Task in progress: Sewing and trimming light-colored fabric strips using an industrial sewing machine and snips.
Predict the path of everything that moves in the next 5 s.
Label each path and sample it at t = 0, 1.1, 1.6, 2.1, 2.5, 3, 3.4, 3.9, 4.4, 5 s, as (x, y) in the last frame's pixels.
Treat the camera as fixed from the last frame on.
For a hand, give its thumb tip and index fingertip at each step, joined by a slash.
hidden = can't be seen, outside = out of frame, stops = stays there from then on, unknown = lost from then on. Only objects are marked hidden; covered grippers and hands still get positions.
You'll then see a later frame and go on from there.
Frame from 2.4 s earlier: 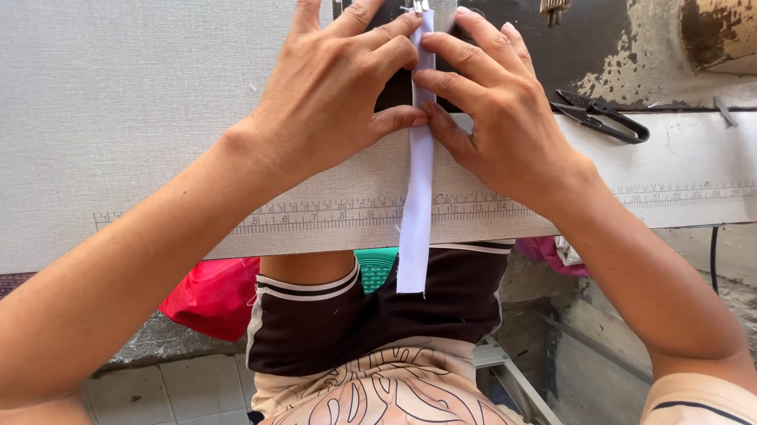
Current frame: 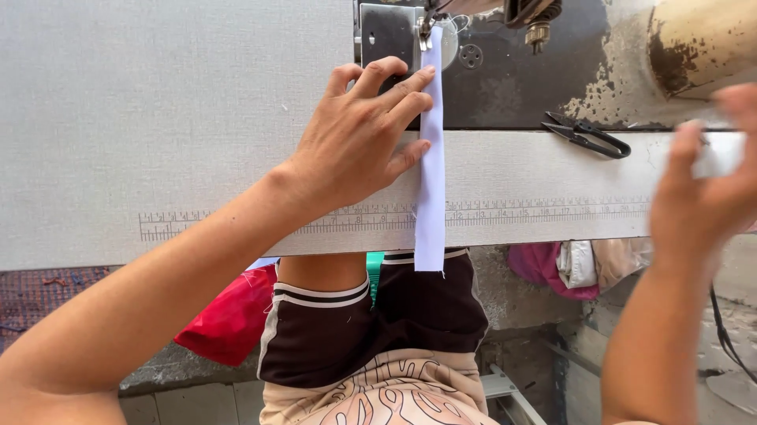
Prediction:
pale lavender fabric strip: (432, 151) (435, 151) (432, 157) (436, 149) (434, 157) (431, 161) (431, 166) (431, 164) (434, 162) (421, 171)
left hand: (427, 147)/(422, 109) (484, 271)/(434, 218) (484, 277)/(428, 226) (457, 252)/(441, 266) (448, 249)/(440, 265) (448, 252)/(434, 260) (439, 243)/(439, 251) (437, 254)/(441, 266) (437, 255)/(435, 264) (422, 262)/(417, 266)

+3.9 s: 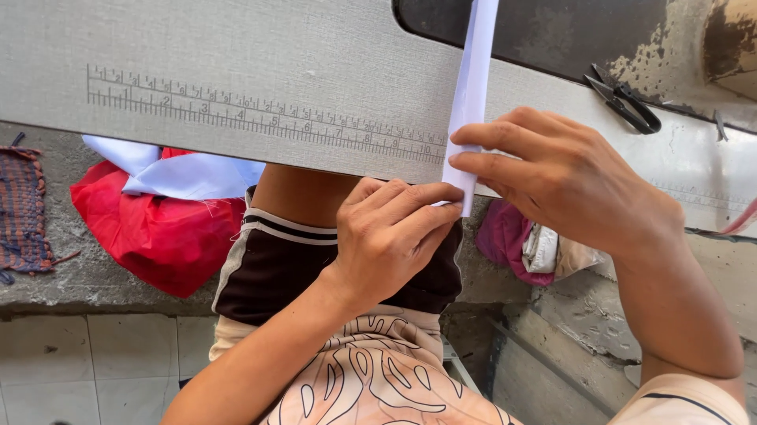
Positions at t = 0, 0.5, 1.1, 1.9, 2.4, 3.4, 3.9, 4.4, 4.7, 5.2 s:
pale lavender fabric strip: (472, 92) (475, 90) (458, 98) (459, 100) (466, 89) (463, 96) (462, 99) (466, 84) (467, 91) (475, 88)
left hand: (455, 199)/(456, 213) (453, 202)/(451, 211) (435, 206)/(429, 209) (433, 208)/(431, 199) (430, 207)/(428, 200) (432, 208)/(414, 210) (437, 213)/(424, 218) (435, 214)/(424, 219) (437, 214)/(418, 219) (442, 201)/(455, 186)
right hand: (479, 173)/(461, 165) (469, 162)/(483, 166) (459, 184)/(446, 188) (472, 191)/(455, 207) (465, 189)/(464, 208) (463, 183)/(443, 204) (477, 4)/(488, 0) (440, 149)/(439, 133) (444, 203)/(432, 190) (452, 203)/(439, 194)

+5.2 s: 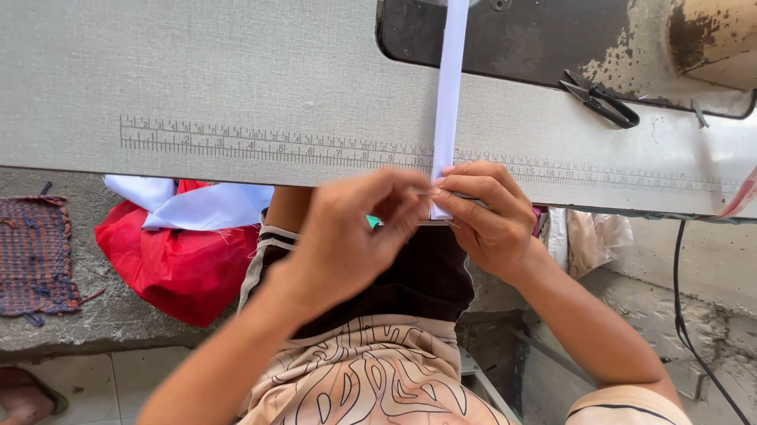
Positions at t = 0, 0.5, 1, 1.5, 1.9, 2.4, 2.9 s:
pale lavender fabric strip: (448, 100) (454, 87) (450, 82) (450, 83) (453, 82) (456, 70) (465, 28)
left hand: (429, 202)/(438, 187) (415, 81)/(456, 53) (414, 149)/(446, 132) (418, 169)/(442, 154) (425, 167)/(445, 155) (429, 151)/(448, 140) (432, 115)/(452, 108)
right hand: (439, 204)/(428, 197) (435, 204)/(430, 191) (434, 205)/(424, 186) (436, 202)/(424, 186) (429, 207)/(427, 188) (420, 206)/(430, 176) (428, 172)/(441, 140)

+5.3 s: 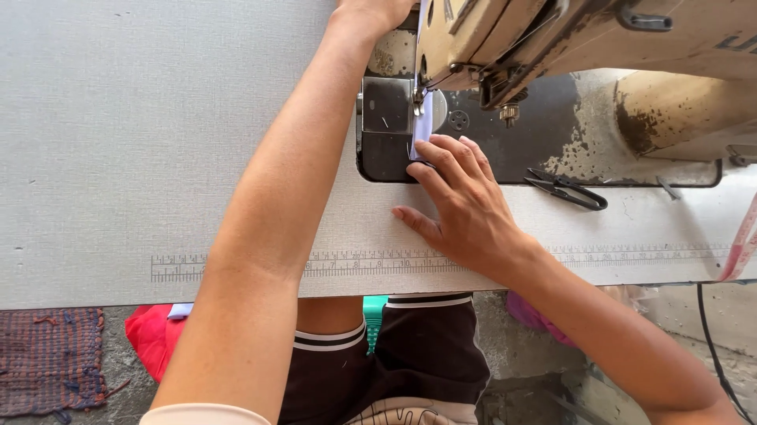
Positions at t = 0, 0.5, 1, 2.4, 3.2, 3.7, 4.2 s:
pale lavender fabric strip: (420, 59) (416, 46) (421, 61) (419, 49) (423, 35) (420, 41) (423, 111)
right hand: (395, 209)/(412, 171) (402, 208)/(411, 175) (404, 206)/(414, 175) (685, 169)/(742, 145) (693, 168)/(746, 149) (687, 172)/(743, 148) (688, 179)/(697, 165)

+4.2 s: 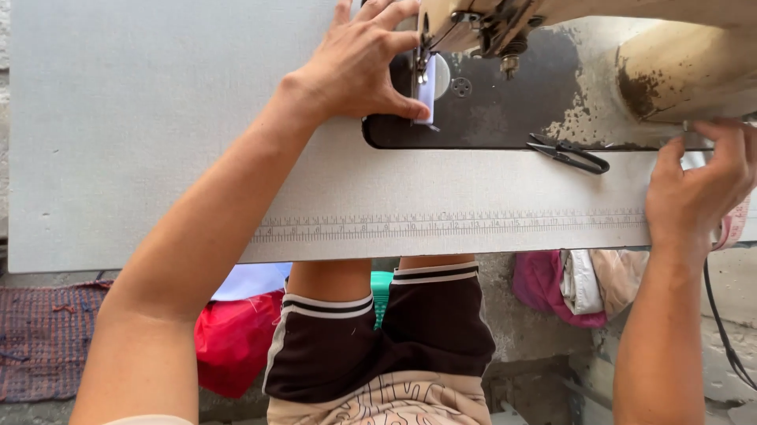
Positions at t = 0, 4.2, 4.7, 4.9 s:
pale lavender fabric strip: (425, 89) (317, 19) (436, 141) (408, 167)
left hand: (428, 124)/(424, 49) (275, 16)/outside (383, 158)/(398, 134) (411, 179)/(424, 149)
right hand: (688, 148)/(697, 133) (694, 112)/(680, 119) (424, 218)/(427, 180) (410, 283)/(405, 247)

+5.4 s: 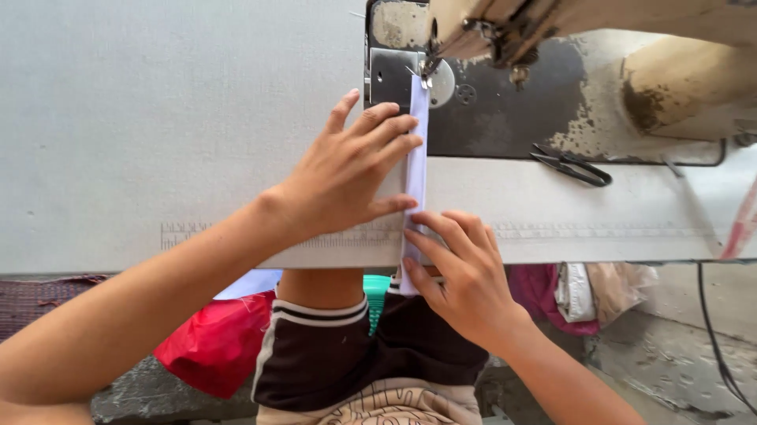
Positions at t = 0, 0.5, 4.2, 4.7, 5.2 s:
pale lavender fabric strip: (415, 184) (428, 162) (427, 17) (412, 52) (358, 87)
left hand: (418, 204)/(418, 139) (425, 186)/(418, 127) (438, 28)/outside (416, 26)/(409, 24) (367, 97)/(381, 69)
right hand: (407, 257)/(409, 232) (421, 242)/(423, 222) outside unknown

